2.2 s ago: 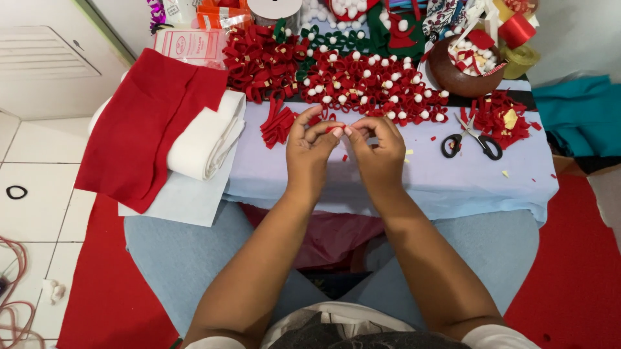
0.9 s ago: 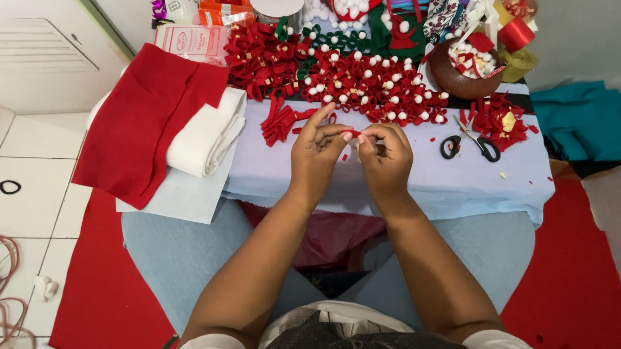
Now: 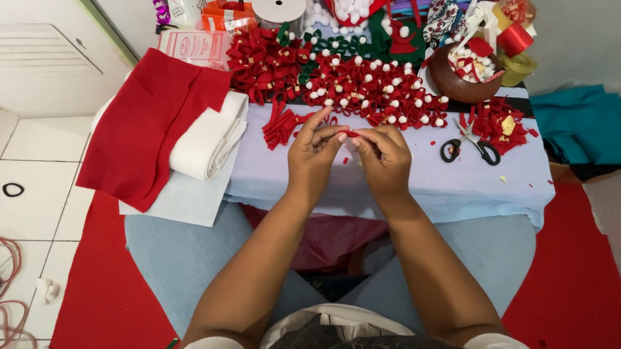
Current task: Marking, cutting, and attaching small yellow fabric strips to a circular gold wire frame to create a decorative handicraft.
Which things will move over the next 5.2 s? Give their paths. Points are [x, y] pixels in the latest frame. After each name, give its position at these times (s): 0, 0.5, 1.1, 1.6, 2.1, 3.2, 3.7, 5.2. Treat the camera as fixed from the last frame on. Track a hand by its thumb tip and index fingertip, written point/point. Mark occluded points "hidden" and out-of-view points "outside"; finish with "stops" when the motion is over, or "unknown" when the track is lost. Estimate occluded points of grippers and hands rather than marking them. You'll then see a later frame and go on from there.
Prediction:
red fabric loop: [349, 134] [350, 136] [326, 135] [307, 135] stops
red fabric loop: hidden hidden hidden hidden hidden hidden [278, 127] [375, 162]
left hand: [344, 136]/[329, 107] [346, 138]/[333, 108] [318, 142]/[334, 128] [294, 132]/[297, 127] [285, 132]/[284, 127] [272, 125]/[270, 126] [275, 127]/[274, 125] [375, 177]/[378, 172]
right hand: [354, 138]/[354, 131] [355, 134]/[354, 133] [418, 127]/[414, 128] [409, 135]/[404, 139] [403, 138]/[399, 142] [399, 141]/[394, 144] [396, 141]/[392, 145] [381, 148]/[383, 148]

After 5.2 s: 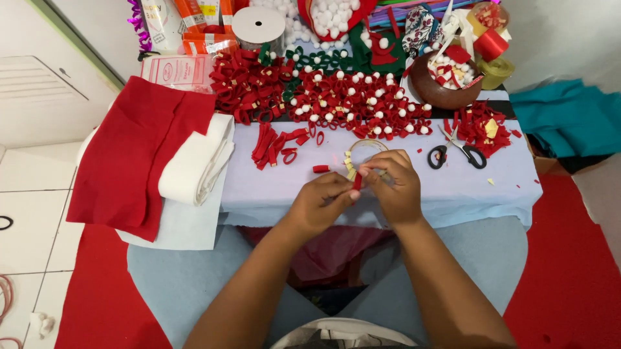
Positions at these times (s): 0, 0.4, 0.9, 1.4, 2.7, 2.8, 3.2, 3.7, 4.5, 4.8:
red fabric loop: [357, 181] [351, 186] [351, 181] [350, 177] [339, 172] [340, 174] [342, 175] [343, 174] [340, 169] [341, 169]
left hand: [357, 196]/[361, 191] [339, 186]/[357, 182] [347, 186]/[353, 182] [347, 185]/[344, 174] [338, 177]/[337, 176] [338, 178]/[338, 177] [340, 179]/[339, 179] [339, 179]/[338, 179] [338, 173]/[338, 170] [339, 173]/[339, 169]
right hand: [362, 167]/[363, 167] [359, 170]/[361, 169] [354, 170]/[353, 168] [354, 167]/[352, 175] [368, 156]/[371, 154] [360, 152]/[359, 150] [346, 152]/[347, 153] [358, 149]/[355, 148] [346, 172]/[346, 169] [345, 172]/[346, 168]

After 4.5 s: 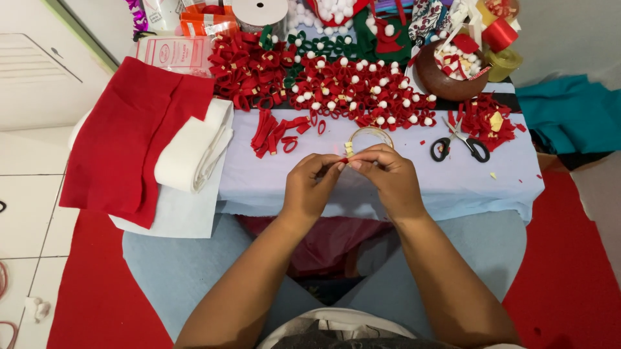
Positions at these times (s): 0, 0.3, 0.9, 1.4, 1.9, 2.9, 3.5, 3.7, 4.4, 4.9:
red fabric loop: [344, 161] [345, 161] [347, 162] [346, 163] [344, 161] [345, 165] [347, 168] [347, 168] [304, 147] [304, 147]
left hand: [342, 164]/[342, 161] [343, 164]/[343, 160] [346, 167]/[345, 163] [348, 168]/[346, 163] [340, 164]/[340, 161] [340, 167]/[340, 165] [343, 169]/[344, 162] [342, 169]/[342, 162] [275, 138]/[279, 130] [258, 145]/[255, 135]
right hand: [351, 164]/[351, 161] [349, 164]/[350, 160] [351, 162]/[351, 159] [348, 159]/[349, 157] [348, 165]/[354, 163] [349, 164]/[348, 165] [352, 165]/[351, 166] [352, 167]/[354, 169] [369, 157]/[369, 156] [369, 156]/[367, 160]

